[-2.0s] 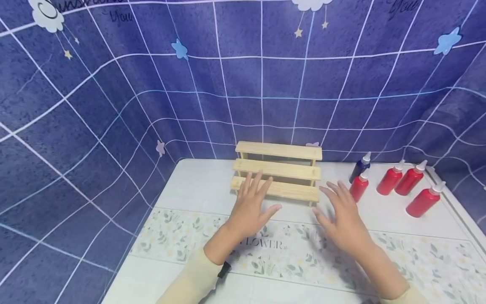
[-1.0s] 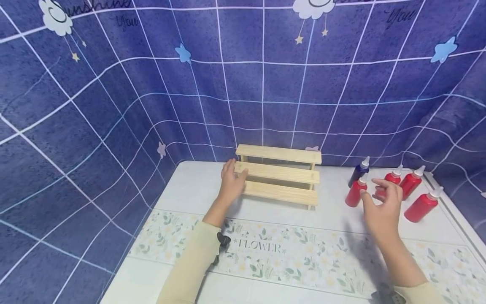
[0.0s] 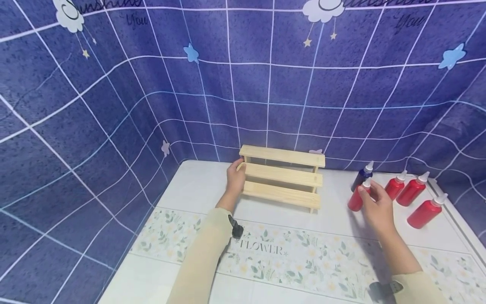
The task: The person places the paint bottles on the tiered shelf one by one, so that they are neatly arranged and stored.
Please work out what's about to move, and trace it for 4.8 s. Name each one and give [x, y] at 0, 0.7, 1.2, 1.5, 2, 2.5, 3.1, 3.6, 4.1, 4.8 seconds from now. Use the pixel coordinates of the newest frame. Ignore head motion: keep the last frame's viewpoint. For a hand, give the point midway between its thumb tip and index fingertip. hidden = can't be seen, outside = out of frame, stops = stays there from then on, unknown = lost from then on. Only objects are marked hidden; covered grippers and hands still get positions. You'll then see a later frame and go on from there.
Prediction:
red paint bottle: [358, 197] [349, 191] [333, 179] [322, 173] [312, 169] [309, 168] [308, 166] stops
right hand: [360, 183] [350, 180] [339, 169] [328, 165] [316, 161] [310, 158] [306, 160] [324, 160] [360, 162] [364, 170]

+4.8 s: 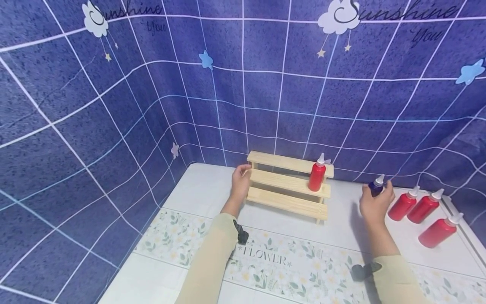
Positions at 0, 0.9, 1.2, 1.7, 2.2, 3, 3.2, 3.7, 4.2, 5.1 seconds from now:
dark blue paint bottle: [375, 188] [367, 187] [361, 183] [351, 175] [335, 181] [308, 184] [304, 183] [297, 179] [295, 175] [293, 171]
right hand: [375, 182] [365, 181] [362, 173] [351, 163] [334, 166] [307, 179] [303, 180] [296, 178] [291, 170] [288, 163]

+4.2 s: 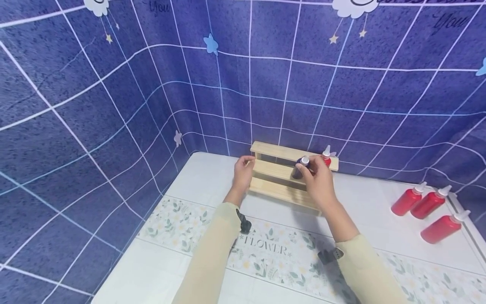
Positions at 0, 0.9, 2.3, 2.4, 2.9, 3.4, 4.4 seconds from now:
right hand: [295, 163] [293, 155] [295, 162] [293, 164] [296, 170] [318, 173] [363, 171]

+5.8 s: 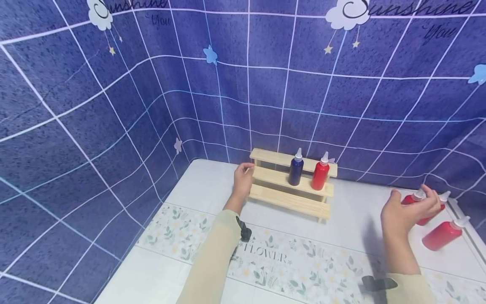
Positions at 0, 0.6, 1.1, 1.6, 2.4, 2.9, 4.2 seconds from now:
red paint bottle: [411, 200] [411, 200] [411, 200] [411, 200] [412, 203] [403, 202] [370, 199]
right hand: [405, 187] [419, 194] [428, 196] [426, 199] [414, 197] [396, 192] [371, 185]

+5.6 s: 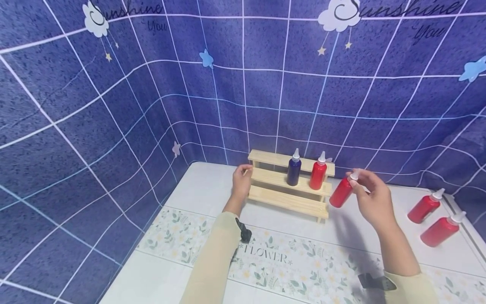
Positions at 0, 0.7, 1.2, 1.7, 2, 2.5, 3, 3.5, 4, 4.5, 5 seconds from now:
red paint bottle: [343, 191] [320, 191] [298, 193] [286, 187] [282, 185] [275, 181] [270, 173] [270, 169] [266, 165] stops
right hand: [346, 177] [323, 182] [300, 186] [288, 183] [284, 183] [276, 180] [271, 174] [268, 161] [261, 151] stops

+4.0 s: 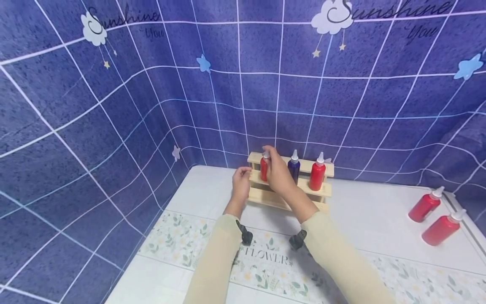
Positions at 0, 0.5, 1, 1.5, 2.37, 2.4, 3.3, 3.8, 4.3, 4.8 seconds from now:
right hand: [260, 153] [259, 152] [259, 154] [264, 155] [266, 169] [266, 170] [286, 179] [295, 185] [308, 193] [330, 196]

